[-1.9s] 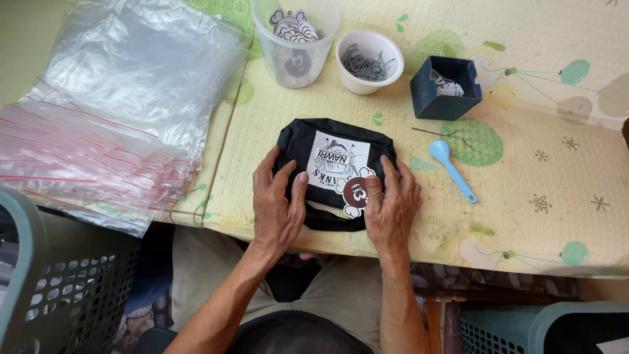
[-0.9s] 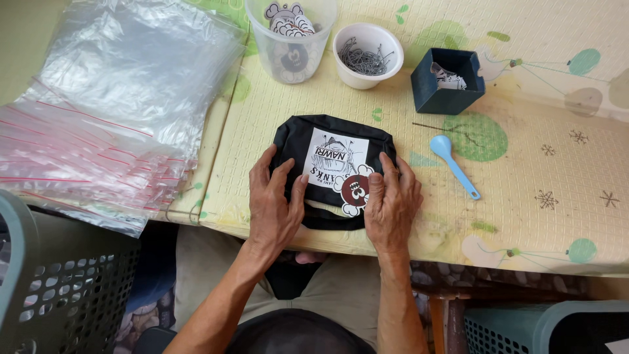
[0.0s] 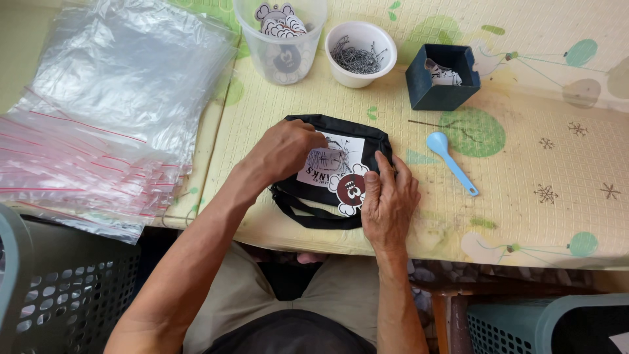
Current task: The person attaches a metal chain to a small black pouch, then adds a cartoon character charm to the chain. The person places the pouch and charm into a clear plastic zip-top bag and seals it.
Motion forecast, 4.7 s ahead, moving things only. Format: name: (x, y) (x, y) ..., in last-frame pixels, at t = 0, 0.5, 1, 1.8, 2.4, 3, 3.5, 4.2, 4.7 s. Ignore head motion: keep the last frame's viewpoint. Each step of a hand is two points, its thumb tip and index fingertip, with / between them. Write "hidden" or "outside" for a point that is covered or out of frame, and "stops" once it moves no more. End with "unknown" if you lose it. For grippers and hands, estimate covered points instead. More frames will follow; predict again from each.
black pouch with white label and cartoon charm: (330, 165) (330, 165) (330, 165) (330, 165) (330, 165) (330, 165) (330, 165) (330, 165) (371, 173)
clear zip-top bag with red seal: hidden hidden hidden hidden hidden hidden (121, 103) (119, 97) (255, 143)
small NAWRI logo sticker: (324, 153) (323, 149) (329, 155) (326, 152) (326, 152) (326, 152) (326, 152) (326, 152) (369, 158)
left hand: (310, 142)/(323, 153) (313, 135)/(326, 143) (312, 148)/(321, 154) (288, 145)/(287, 131) (281, 161)/(271, 144) (279, 164)/(268, 146) (168, 125)/(175, 107) (181, 121)/(184, 113) (284, 136)/(279, 126)
right hand: (371, 173)/(377, 152) (370, 173)/(377, 153) (369, 172)/(376, 152) (370, 172)/(376, 153) (368, 173)/(375, 154) (369, 176)/(374, 156) (367, 177)/(374, 157) (361, 176)/(376, 157) (397, 183)/(423, 166)

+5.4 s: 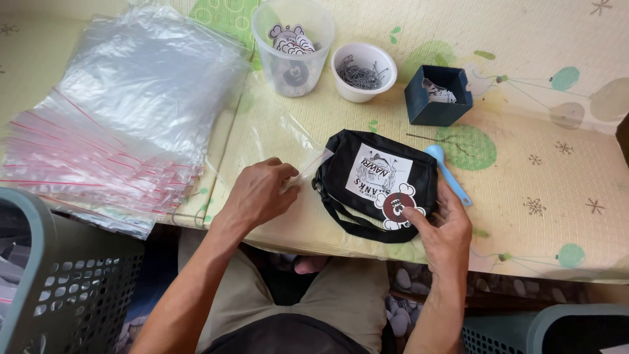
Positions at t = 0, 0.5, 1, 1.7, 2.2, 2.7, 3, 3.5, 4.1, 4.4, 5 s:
black pouch with white label and cartoon charm: (379, 182) (373, 179) (372, 177) (386, 190) (392, 188) (389, 190) (379, 189) (378, 192) (377, 191) (372, 191) (363, 191)
small NAWRI logo sticker: (377, 167) (372, 164) (370, 162) (385, 176) (391, 174) (386, 177) (374, 176) (373, 179) (369, 176) (366, 177) (359, 178)
left hand: (295, 189)/(296, 177) (301, 168)/(297, 158) (302, 166)/(304, 144) (310, 172)/(318, 150) (318, 164)/(319, 133) (322, 154)/(321, 125) (316, 157)/(331, 133) (303, 167)/(331, 142) (308, 188)/(334, 157) (306, 184)/(331, 153) (307, 186)/(325, 154)
right hand: (400, 209)/(441, 181) (410, 212)/(447, 187) (403, 211)/(448, 177) (420, 218)/(450, 182) (427, 225)/(464, 184) (426, 224)/(463, 180) (421, 216)/(446, 170) (421, 215)/(445, 169) (424, 207)/(446, 168) (417, 208)/(435, 177) (408, 206)/(424, 182)

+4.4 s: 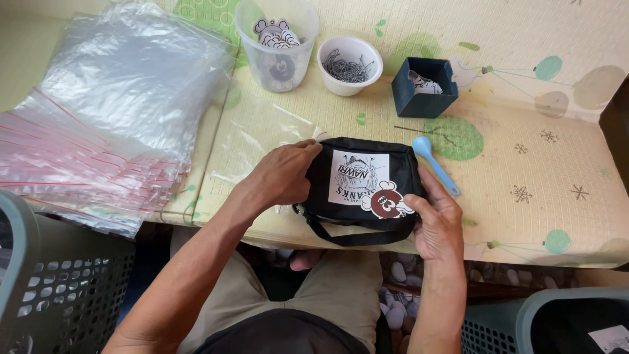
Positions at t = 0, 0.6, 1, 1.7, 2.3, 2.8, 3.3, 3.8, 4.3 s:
black pouch with white label and cartoon charm: (361, 184) (352, 185) (350, 183) (348, 181) (346, 181) (343, 182) (336, 182) (331, 183) (348, 178)
clear zip-top bag with red seal: (265, 149) (261, 152) (260, 152) (259, 152) (258, 153) (256, 151) (254, 144) (253, 148) (265, 154)
small NAWRI logo sticker: (354, 170) (347, 171) (345, 170) (344, 169) (341, 170) (337, 170) (329, 169) (328, 169) (345, 164)
left hand: (293, 178)/(318, 147) (294, 179)/(312, 148) (294, 178)/(310, 145) (291, 177)/(309, 143) (293, 179)/(309, 147) (299, 176)/(310, 144) (295, 177)/(315, 141) (294, 187)/(276, 160) (330, 198)/(309, 159)
right hand: (405, 199)/(422, 168) (396, 198)/(411, 173) (393, 195)/(403, 175) (303, 220)/(310, 198) (316, 211)/(291, 197) (307, 205)/(293, 203) (304, 211)/(313, 196) (375, 199)/(399, 175) (393, 189)/(407, 167)

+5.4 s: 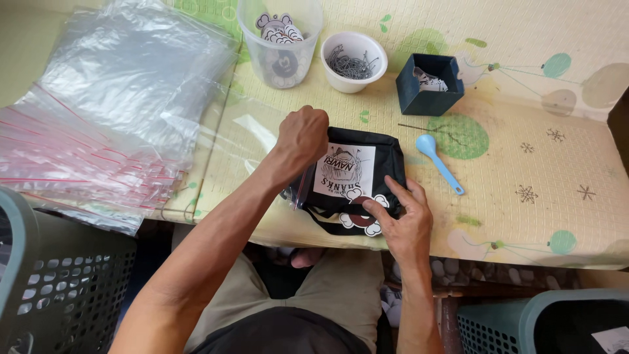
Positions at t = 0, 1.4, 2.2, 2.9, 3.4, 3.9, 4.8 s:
black pouch with white label and cartoon charm: (346, 175) (312, 163) (305, 165) (314, 160) (316, 157) (322, 166) (332, 172)
clear zip-top bag with red seal: (258, 146) (251, 143) (261, 135) (262, 137) (264, 136) (270, 146) (275, 161)
small NAWRI logo sticker: (340, 162) (310, 150) (312, 148) (313, 147) (316, 144) (326, 154) (329, 158)
left hand: (320, 135)/(315, 134) (304, 172)/(306, 167) (307, 131)/(307, 133) (303, 173)/(307, 170) (303, 169)/(286, 162) (297, 171)/(305, 183) (352, 198)/(353, 198)
right hand: (365, 204)/(389, 177) (332, 187)/(358, 165) (326, 193)/(348, 169) (333, 187)/(357, 167) (339, 178)/(363, 162) (346, 190)/(368, 177) (360, 191)/(378, 176)

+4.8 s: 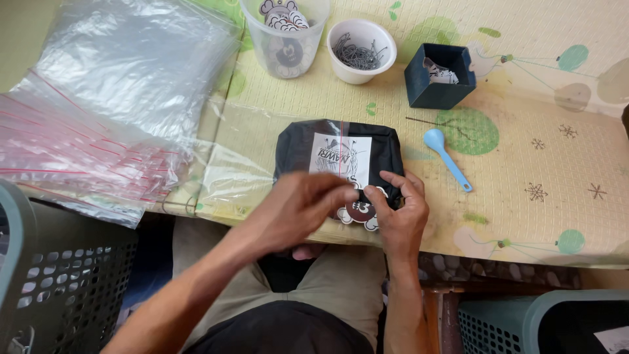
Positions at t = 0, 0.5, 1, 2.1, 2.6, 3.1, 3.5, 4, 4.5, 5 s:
black pouch with white label and cartoon charm: (338, 167) (335, 170) (323, 171) (316, 166) (309, 161) (305, 161) (305, 165) (310, 173) (306, 174) (307, 164)
clear zip-top bag with red seal: (280, 157) (279, 157) (273, 153) (273, 153) (267, 150) (268, 151) (272, 159) (269, 157) (269, 160) (271, 153)
small NAWRI logo sticker: (335, 153) (338, 155) (320, 155) hidden (308, 147) (306, 148) (305, 152) (305, 156) (300, 155) (296, 150)
left hand: (360, 197)/(360, 196) (336, 119)/(335, 127) (344, 120)/(348, 119) (335, 149)/(328, 145) (298, 219)/(295, 212) (300, 198)/(306, 215) (319, 216)/(328, 227) (327, 120)/(327, 116) (336, 128)/(340, 129) (338, 113)/(340, 116)
right hand: (366, 187)/(385, 172) (366, 189)/(396, 164) (354, 199)/(380, 160) (337, 205)/(364, 169) (335, 222)/(352, 186) (331, 224)/(349, 190) (343, 215)/(366, 177) (374, 166)/(380, 151) (361, 152)/(361, 140) (365, 158)/(370, 140)

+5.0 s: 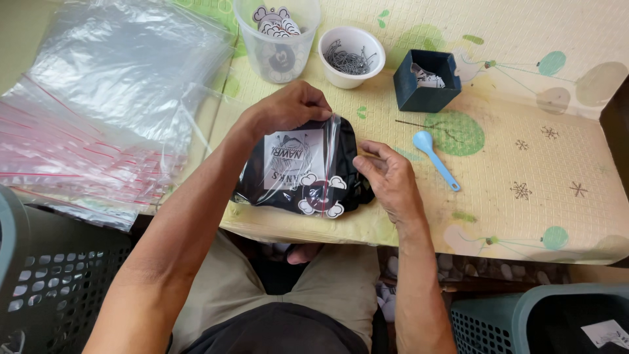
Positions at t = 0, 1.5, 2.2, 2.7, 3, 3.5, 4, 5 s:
black pouch with white label and cartoon charm: (299, 165) (298, 165) (296, 169) (278, 170) (274, 169) (273, 169) (274, 170) (272, 165)
clear zip-top bag with red seal: (263, 155) (279, 153) (284, 162) (282, 170) stops
small NAWRI logo sticker: (288, 151) (299, 150) (296, 155) (280, 157) (274, 157) (274, 156) (275, 157) (274, 151)
left hand: (329, 116)/(331, 119) (324, 212)/(321, 220) (333, 233)/(335, 237) (327, 237)/(329, 243) (336, 245)/(339, 249) (339, 234)/(339, 237) (345, 237)/(326, 218) (275, 197)/(257, 186)
right hand: (355, 158)/(360, 141) (351, 188)/(357, 165) (344, 197)/(347, 185) (338, 192)/(351, 182) (328, 191)/(350, 180) (358, 214)/(370, 201) (354, 203)/(349, 201) (330, 174)/(334, 157)

